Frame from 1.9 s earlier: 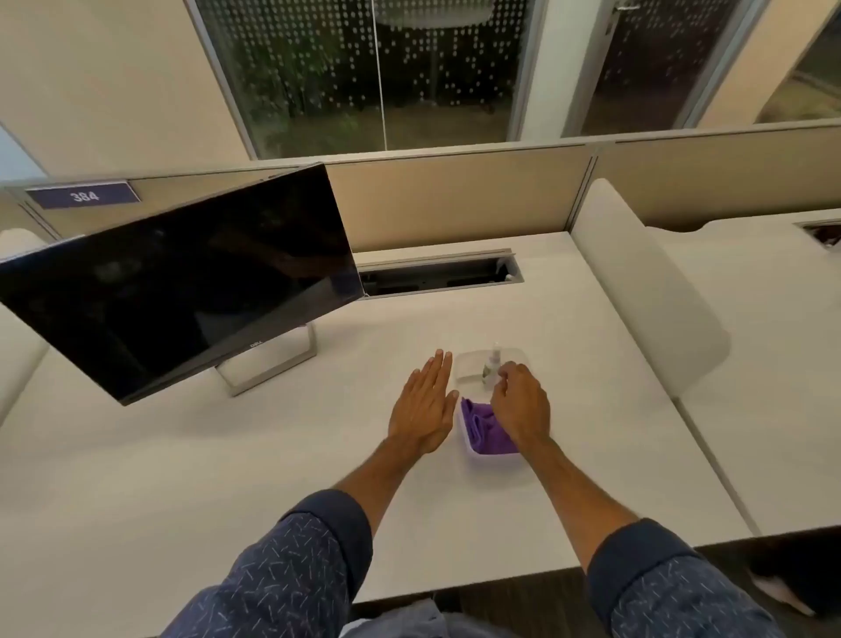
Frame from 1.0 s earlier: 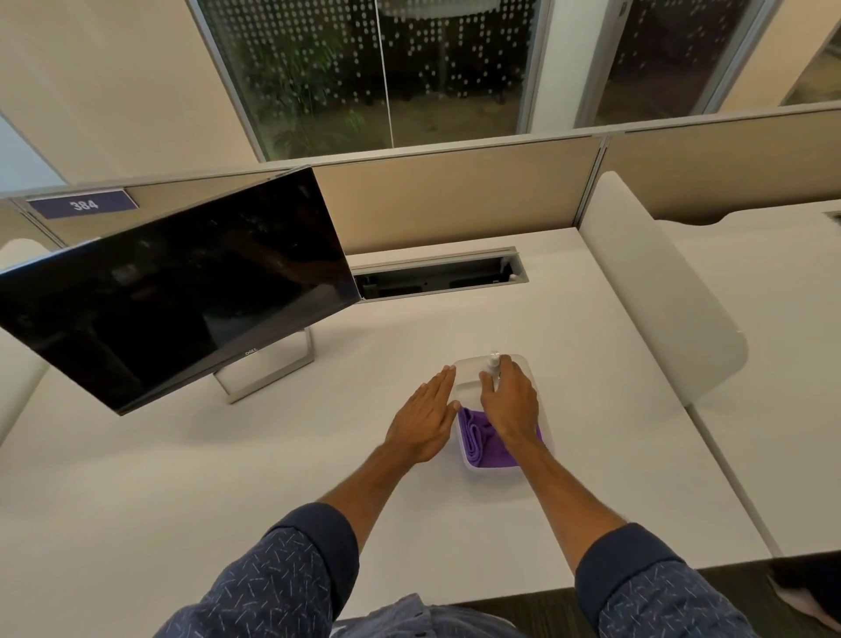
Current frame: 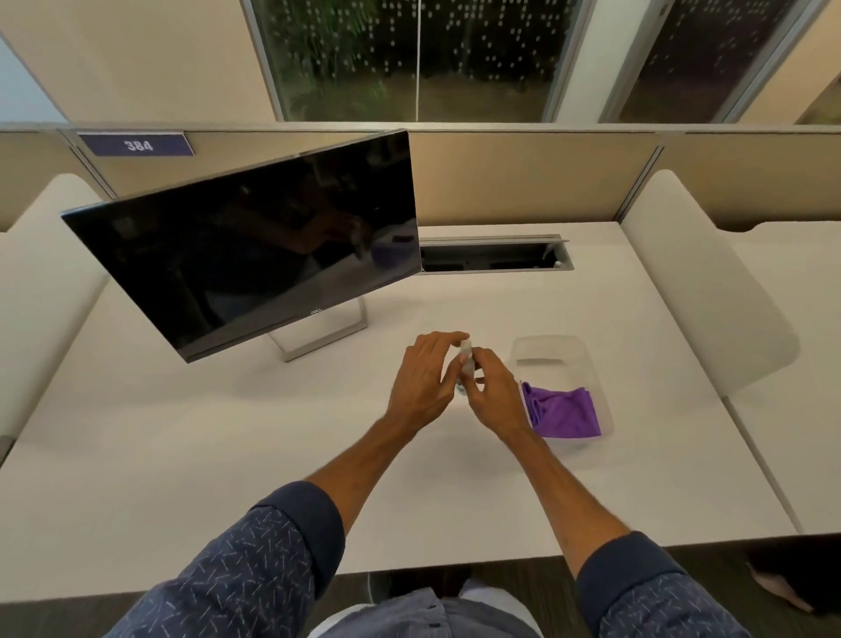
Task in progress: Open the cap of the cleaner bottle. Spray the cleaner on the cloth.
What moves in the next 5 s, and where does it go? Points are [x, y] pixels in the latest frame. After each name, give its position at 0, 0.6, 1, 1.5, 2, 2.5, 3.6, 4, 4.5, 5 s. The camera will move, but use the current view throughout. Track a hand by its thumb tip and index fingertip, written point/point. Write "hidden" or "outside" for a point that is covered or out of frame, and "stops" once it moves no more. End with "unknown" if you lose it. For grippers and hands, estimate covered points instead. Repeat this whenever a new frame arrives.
small white spray bottle with green label: [465, 367] [465, 374] [461, 377] [463, 378] [463, 380] [503, 363] [648, 382] [649, 366] [644, 327] [571, 325]
small clear bottle cap: [465, 346] [450, 334] [407, 346] [412, 379] [409, 389] hidden [420, 393] [420, 393] [420, 393] hidden
purple microfiber cloth: [562, 410] [562, 410] [562, 410] [562, 410] [562, 410] [562, 410] [570, 415] [575, 407] [573, 367] [512, 362]
left hand: [465, 356]/[462, 340] [450, 340]/[448, 330] [408, 349]/[406, 342] [412, 381]/[411, 371] [407, 391]/[406, 381] [457, 370]/[453, 351] [582, 411]/[577, 385] [582, 400]/[575, 383] [583, 346]/[569, 339] [504, 341]/[518, 320]
right hand: [466, 360]/[462, 358] [459, 369]/[463, 357] [461, 377]/[458, 363] [463, 376]/[469, 363] [465, 381]/[469, 364] [501, 352]/[500, 338] [655, 372]/[631, 374] [653, 355]/[630, 358] [655, 316]/[626, 318] [581, 306]/[544, 318]

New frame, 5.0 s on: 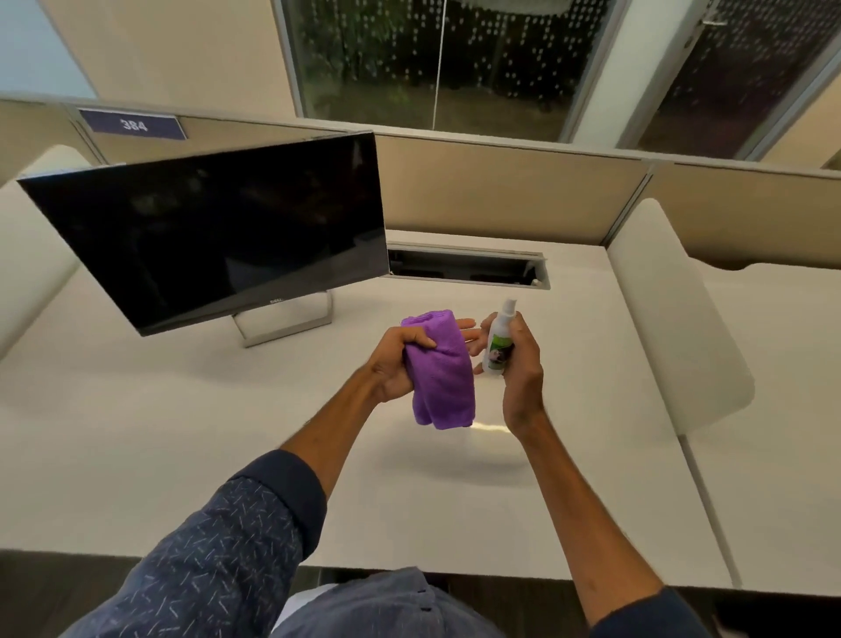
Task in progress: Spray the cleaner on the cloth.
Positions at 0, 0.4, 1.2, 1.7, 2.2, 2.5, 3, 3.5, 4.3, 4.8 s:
small white spray bottle with green label: [501, 339] [444, 366] [398, 366] [406, 360] [414, 354] [419, 350] [417, 365] [409, 380] [407, 384] [405, 386]
purple microfiber cloth: [439, 370] [379, 385] [366, 402] [367, 401] [369, 402] [368, 401] [334, 397] [315, 401] [330, 401] [305, 375]
left hand: [440, 349]/[461, 330] [370, 330]/[400, 342] [337, 337]/[380, 355] [339, 339]/[375, 358] [345, 336]/[382, 355] [339, 338]/[387, 359] [304, 338]/[352, 358] [284, 341]/[333, 361] [305, 340]/[353, 356] [265, 326]/[306, 345]
right hand: [512, 322]/[476, 329] [432, 316]/[419, 368] [363, 352]/[394, 384] [369, 344]/[398, 382] [368, 338]/[399, 377] [412, 321]/[407, 364] [396, 374]/[414, 360] [387, 387]/[408, 372] [371, 375]/[372, 366] [287, 363]/[306, 346]

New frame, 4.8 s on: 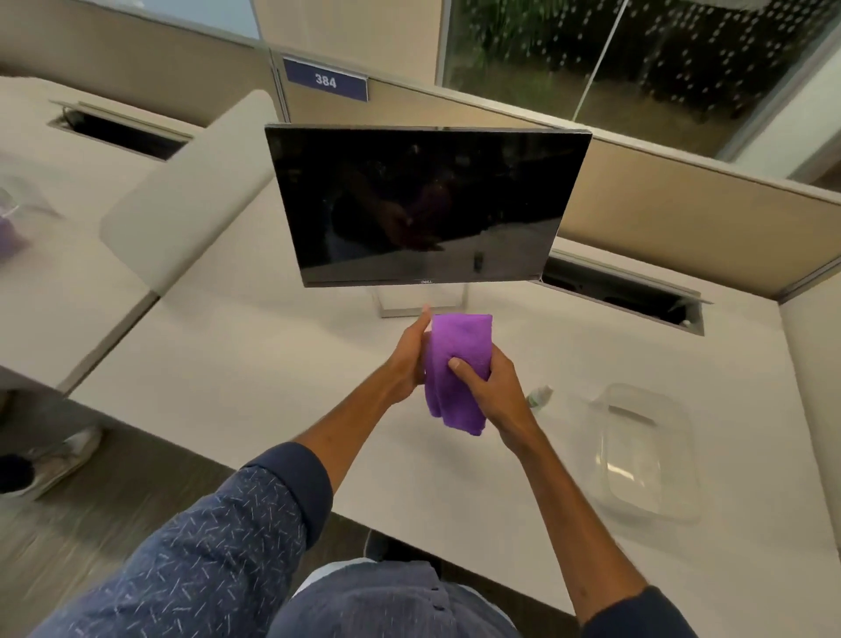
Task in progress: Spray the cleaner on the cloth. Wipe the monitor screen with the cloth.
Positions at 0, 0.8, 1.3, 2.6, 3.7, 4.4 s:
purple microfiber cloth: [459, 370] [412, 162] [346, 171] [337, 166] [342, 200] [373, 170]
left hand: [430, 311]/[458, 338] [280, 172]/[266, 117] [259, 163]/[259, 118] [253, 135]/[260, 120] [260, 155]/[260, 122] [290, 128]/[287, 104]
right hand: [450, 355]/[464, 340] [404, 193]/[436, 148] [335, 175]/[335, 139] [340, 183]/[296, 150] [351, 219]/[303, 195] [381, 187]/[346, 150]

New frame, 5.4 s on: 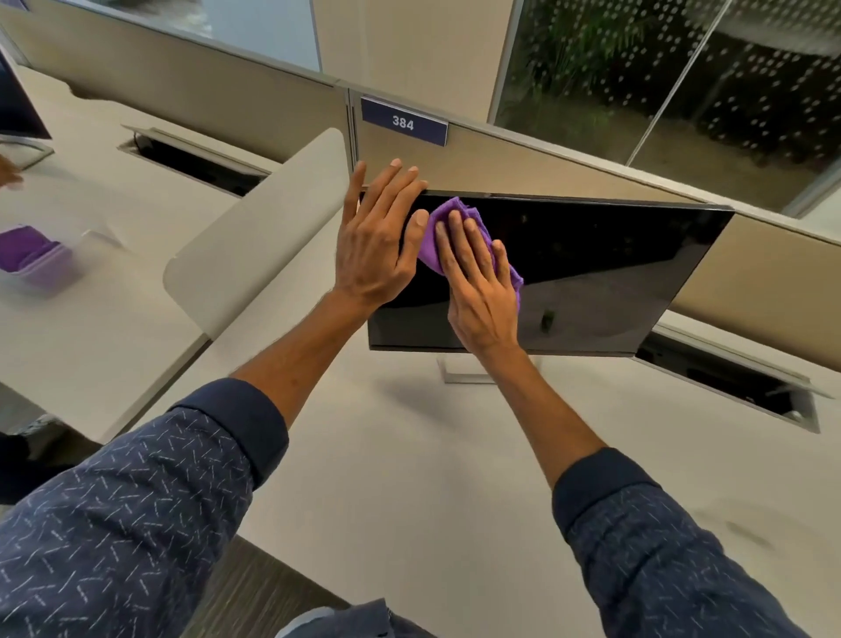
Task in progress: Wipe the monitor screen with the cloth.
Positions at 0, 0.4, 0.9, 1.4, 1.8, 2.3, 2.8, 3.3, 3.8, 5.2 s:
purple microfiber cloth: [467, 250] [595, 260] [538, 242] [630, 251] [480, 270] [626, 268] [566, 253] [600, 279] [516, 303] hidden
left hand: [421, 204]/[418, 175] [420, 207]/[420, 176] [466, 207]/[474, 177] [465, 208]/[474, 178] [461, 212]/[472, 178] [462, 213]/[474, 180] [460, 215]/[473, 184] stops
right hand: [460, 270]/[450, 225] [592, 248]/[641, 239] [516, 253]/[559, 218] [624, 239]/[678, 238] [459, 292]/[482, 251] [621, 250]/[673, 250] [543, 255]/[594, 228] [584, 264]/[636, 262] [512, 290]/[559, 287] unknown

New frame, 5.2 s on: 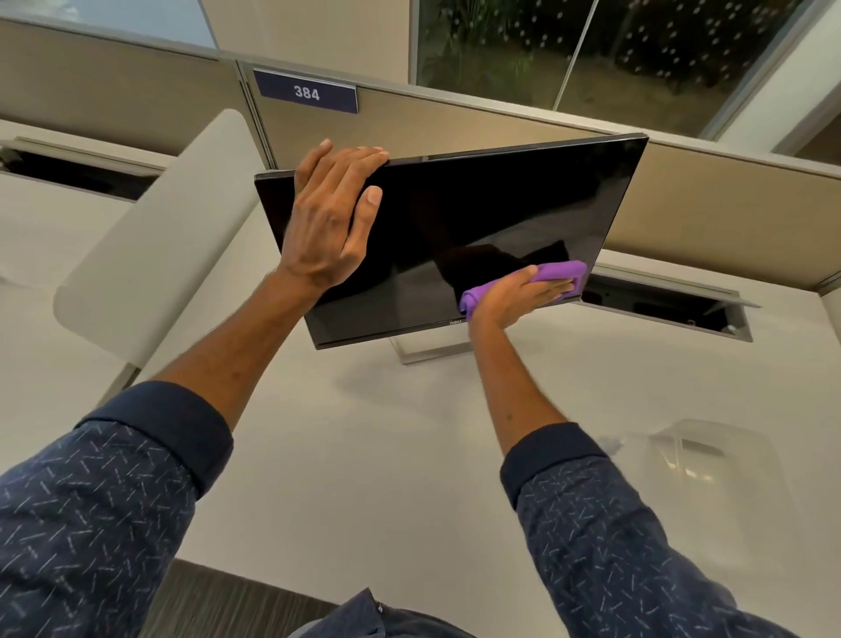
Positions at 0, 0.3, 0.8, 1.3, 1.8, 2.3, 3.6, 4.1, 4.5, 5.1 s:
purple microfiber cloth: hidden [416, 320] [481, 300] [550, 279] [583, 193] [469, 299] [375, 329] [345, 265] [369, 326] [405, 266]
left hand: [369, 182]/[378, 153] [371, 185]/[376, 155] [375, 185]/[377, 155] [440, 173]/[430, 148] [470, 179]/[469, 139] [469, 183]/[468, 139] [222, 189]/[256, 163] [229, 195]/[259, 169] [233, 198]/[254, 173] [258, 193]/[261, 170]

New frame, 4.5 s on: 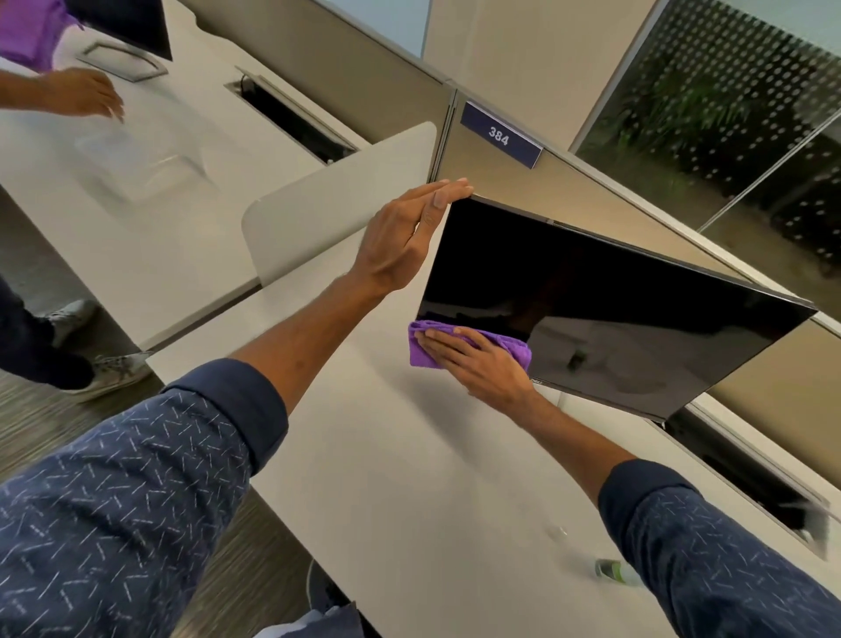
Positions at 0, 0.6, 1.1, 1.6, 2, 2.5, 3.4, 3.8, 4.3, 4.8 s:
purple microfiber cloth: [469, 347] [530, 313] [564, 317] [548, 355] [600, 310] [566, 379] [605, 385] [673, 339] [649, 396] [728, 346]
left hand: [443, 199]/[463, 187] [466, 205]/[470, 188] [518, 218]/[520, 195] [530, 225]/[542, 203] [533, 226]/[541, 205] [532, 228]/[541, 204] [609, 250]/[624, 228] [608, 248]/[617, 231] [608, 246]/[618, 233] [626, 256]/[638, 229]
right hand: [468, 364]/[426, 336] [530, 334]/[493, 301] [565, 336]/[524, 305] [546, 371]/[505, 349] [604, 324]/[564, 294] [573, 393]/[527, 374] [608, 398]/[563, 376] [676, 359]/[642, 321] [647, 416]/[612, 383] [720, 371]/[722, 325]

